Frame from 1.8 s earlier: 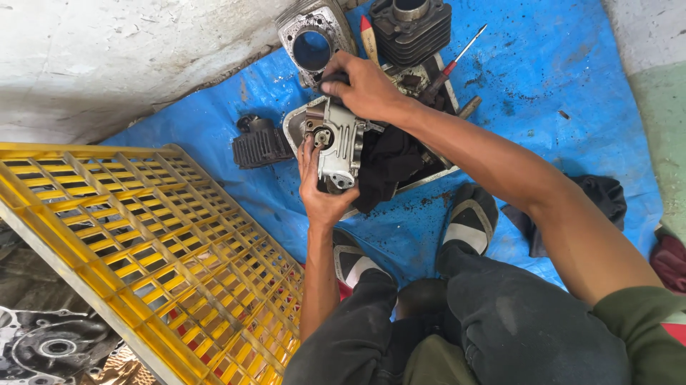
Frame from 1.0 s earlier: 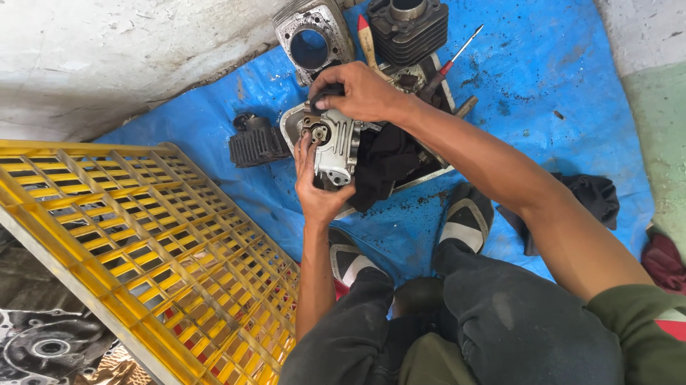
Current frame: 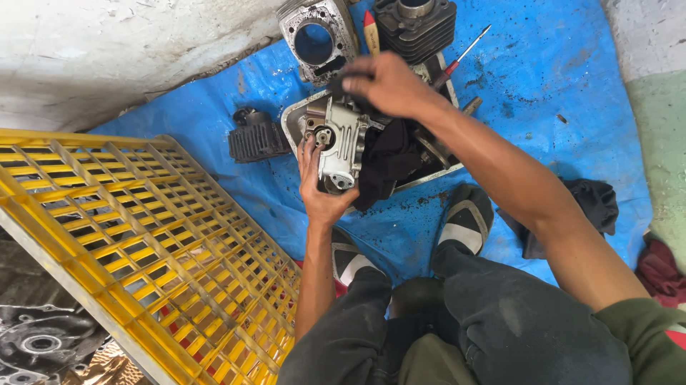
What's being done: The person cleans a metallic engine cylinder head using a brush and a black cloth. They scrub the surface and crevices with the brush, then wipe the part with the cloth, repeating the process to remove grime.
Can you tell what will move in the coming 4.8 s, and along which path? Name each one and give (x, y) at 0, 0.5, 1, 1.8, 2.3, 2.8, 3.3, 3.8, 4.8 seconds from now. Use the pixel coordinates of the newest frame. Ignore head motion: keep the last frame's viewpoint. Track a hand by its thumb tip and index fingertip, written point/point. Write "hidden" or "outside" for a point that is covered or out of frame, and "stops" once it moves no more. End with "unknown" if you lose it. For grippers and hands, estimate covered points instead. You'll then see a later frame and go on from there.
black cleaning cloth: (348, 89) (366, 126) (379, 128) (342, 115) (346, 120) (372, 107) (365, 124) (364, 122) (371, 140)
right hand: (345, 84)/(339, 76) (367, 123)/(355, 118) (383, 116)/(367, 114) (358, 131)/(343, 120) (361, 141)/(347, 136) (377, 112)/(381, 103) (371, 128)/(344, 126) (356, 124)/(336, 119) (353, 126)/(333, 129)

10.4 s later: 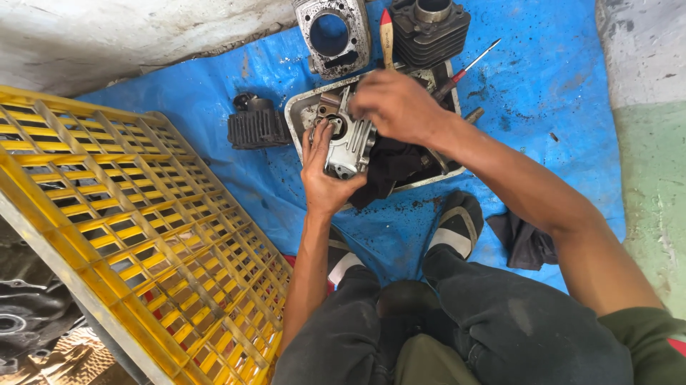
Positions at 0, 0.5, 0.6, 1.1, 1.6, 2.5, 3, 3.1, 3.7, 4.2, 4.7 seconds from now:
black cleaning cloth: (383, 134) (382, 134) (383, 118) (384, 126) (368, 98) (368, 95) (387, 125) (397, 112) (391, 93) (392, 100) (366, 87)
left hand: (361, 171)/(331, 125) (361, 171)/(331, 125) (362, 172)/(331, 124) (363, 169)/(332, 120) (363, 167)/(333, 119) (364, 169)/(334, 118) (366, 168)/(334, 117) (364, 169)/(334, 119) (367, 160)/(319, 117) (337, 128)/(317, 114) (343, 140)/(317, 139)
right hand: (364, 112)/(358, 110) (360, 120)/(353, 118) (365, 119)/(357, 114) (368, 120)/(355, 112) (367, 137)/(354, 139) (375, 147)/(349, 147) (377, 125)/(356, 130) (393, 93)/(374, 97) (387, 80)/(387, 73) (397, 110)/(398, 105) (364, 86)/(365, 78)

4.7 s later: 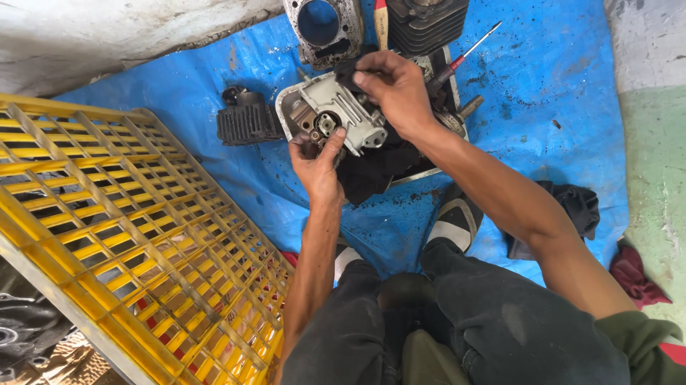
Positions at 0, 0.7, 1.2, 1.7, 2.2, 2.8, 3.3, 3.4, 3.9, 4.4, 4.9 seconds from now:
black cleaning cloth: (361, 77) (388, 85) (396, 97) (394, 99) (398, 98) (397, 106) (400, 105) (402, 100) (401, 101) (397, 97) (394, 96)
left hand: (339, 134)/(312, 133) (344, 127)/(306, 98) (346, 123)/(314, 103) (347, 124)/(315, 104) (346, 124)/(316, 105) (344, 126)/(315, 101) (344, 125)/(316, 99) (346, 125)/(316, 99) (345, 123)/(317, 99) (348, 123)/(312, 101) (349, 123)/(308, 101)
right hand: (360, 76)/(361, 67) (390, 96)/(394, 72) (380, 138)/(363, 111) (385, 145)/(365, 118) (386, 151)/(363, 119) (375, 157)/(354, 116) (386, 163)/(369, 126) (397, 156)/(383, 125) (375, 150)/(368, 105) (381, 138)/(375, 110) (388, 121)/(380, 99)

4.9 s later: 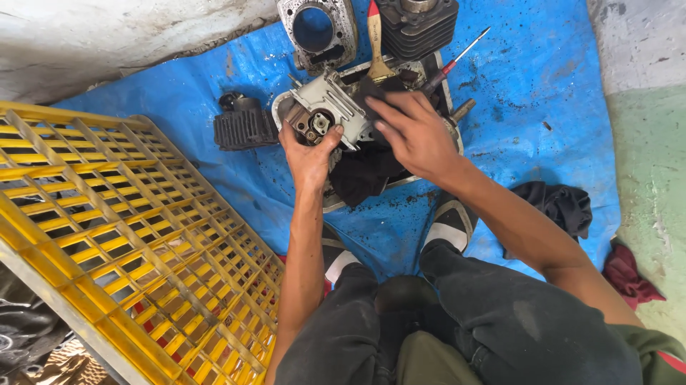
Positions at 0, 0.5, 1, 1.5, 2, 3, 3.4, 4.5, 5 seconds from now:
silver engine cylinder head: (325, 113) (325, 113) (327, 120) (335, 114) (330, 113) (346, 122) stops
black cleaning cloth: (383, 102) (380, 109) (387, 100) (396, 110) (386, 107) (383, 95) (390, 93) (374, 83) (384, 91)
left hand: (340, 129)/(299, 110) (338, 130)/(303, 107) (335, 141)/(299, 102) (342, 133)/(299, 94) (340, 129)/(290, 97) (376, 160)/(300, 95) (368, 159)/(324, 98) (361, 146)/(332, 94) (359, 154)/(336, 98)
right hand: (377, 126)/(369, 105) (364, 120)/(358, 100) (378, 130)/(366, 107) (402, 129)/(392, 118) (383, 123)/(378, 97) (381, 99)/(374, 83) (381, 90)/(374, 81) (370, 84)/(367, 72) (374, 90)/(371, 76)

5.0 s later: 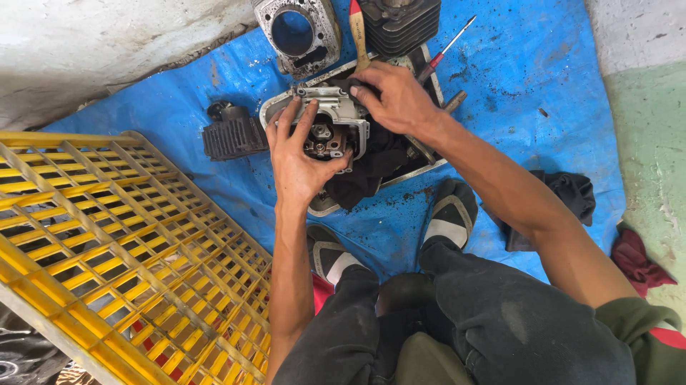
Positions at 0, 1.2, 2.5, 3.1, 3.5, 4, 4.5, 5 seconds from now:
black cleaning cloth: (364, 92) (366, 103) (384, 115) (397, 105) (393, 108) stops
left hand: (345, 157)/(316, 103) (344, 161)/(319, 105) (340, 166)/(312, 113) (341, 164)/(309, 116) (345, 164)/(319, 116) (347, 167)/(322, 116) (346, 169)/(324, 117) (346, 164)/(326, 111)
right hand: (355, 92)/(351, 78) (376, 115)/(359, 103) (386, 111)/(378, 100) (424, 87)/(416, 75) (397, 136)/(387, 114) (424, 80)/(421, 69) (423, 95)/(421, 83) (385, 108)/(378, 94)

